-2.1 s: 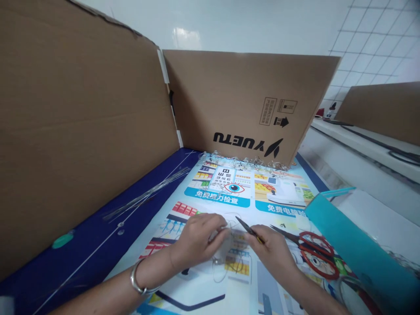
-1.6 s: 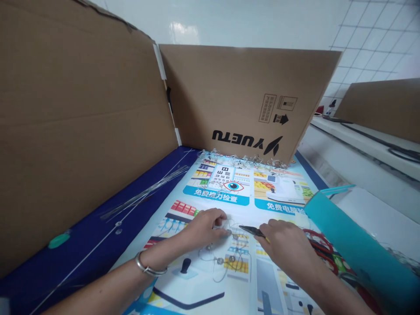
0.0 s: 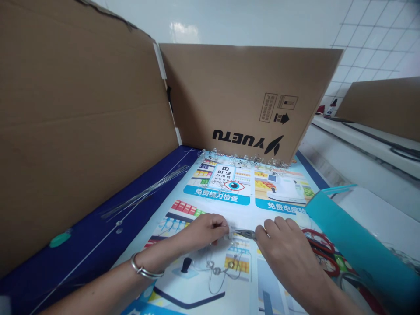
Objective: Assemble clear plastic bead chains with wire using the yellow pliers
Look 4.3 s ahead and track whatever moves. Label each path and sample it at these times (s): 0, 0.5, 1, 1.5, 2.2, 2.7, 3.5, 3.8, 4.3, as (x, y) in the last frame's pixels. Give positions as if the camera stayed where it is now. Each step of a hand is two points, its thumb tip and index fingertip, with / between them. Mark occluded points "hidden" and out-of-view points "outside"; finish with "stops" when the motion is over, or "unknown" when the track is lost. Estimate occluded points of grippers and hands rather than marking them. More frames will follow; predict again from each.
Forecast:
wire chain with clear beads: (220, 261) (223, 262) (222, 262) (222, 264) (220, 263) (223, 261) (229, 260) stops
right hand: (268, 239)/(263, 238) (267, 238)/(261, 237) (265, 241)/(260, 241) (260, 237)/(262, 241) (258, 234)/(261, 236) (251, 240)/(253, 241) stops

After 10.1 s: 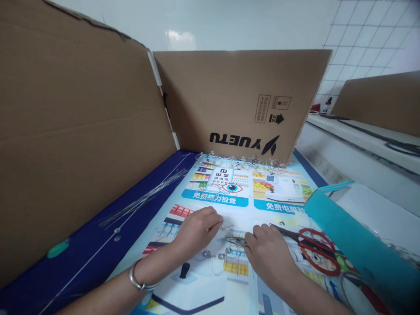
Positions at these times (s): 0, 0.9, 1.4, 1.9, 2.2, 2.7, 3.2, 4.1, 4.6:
yellow-handled pliers: (241, 242) (236, 235) (231, 227) (233, 230) stops
right hand: (249, 245)/(250, 246) (243, 237)/(244, 238) (243, 227)/(241, 230) (243, 231)/(243, 233) stops

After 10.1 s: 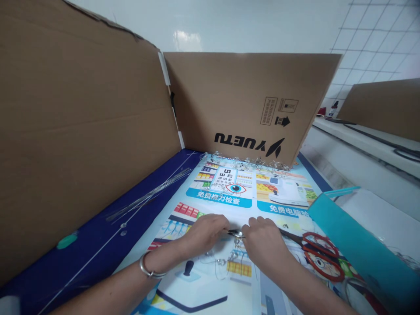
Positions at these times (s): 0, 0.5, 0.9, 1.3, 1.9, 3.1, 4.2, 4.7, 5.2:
yellow-handled pliers: (239, 234) (239, 234) (239, 234) (247, 230) (243, 234) (243, 247) (243, 245) (244, 244) (245, 233)
wire chain with clear beads: (222, 256) (222, 257) (222, 257) (221, 249) (219, 262) (217, 252) (216, 247) (217, 252) (216, 247)
left hand: (219, 229)/(224, 234) (217, 229)/(224, 234) (219, 229)/(224, 234) (218, 221)/(220, 223) (220, 225)/(224, 223) (221, 223)/(224, 227) (216, 221)/(219, 225) (216, 224)/(223, 225) (215, 218)/(221, 219)
right hand: (247, 235)/(249, 238) (248, 236)/(248, 238) (247, 235)/(248, 238) (251, 232)/(256, 236) (246, 237)/(250, 238) (247, 247)/(252, 249) (247, 246)/(251, 248) (248, 244)/(253, 247) (245, 236)/(253, 238)

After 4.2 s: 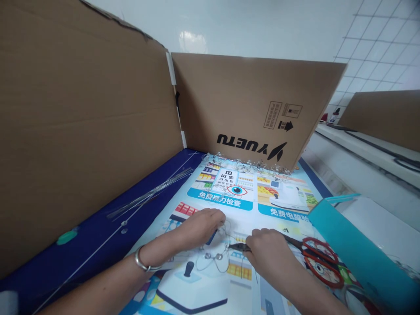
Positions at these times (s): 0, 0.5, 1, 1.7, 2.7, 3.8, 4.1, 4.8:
yellow-handled pliers: (244, 248) (244, 247) (246, 236) (242, 234) (242, 233) stops
right hand: (248, 249)/(252, 251) (249, 247)/(253, 250) (246, 239)/(253, 241) (242, 237)/(248, 240) (241, 236)/(247, 238) (243, 234)/(249, 238) stops

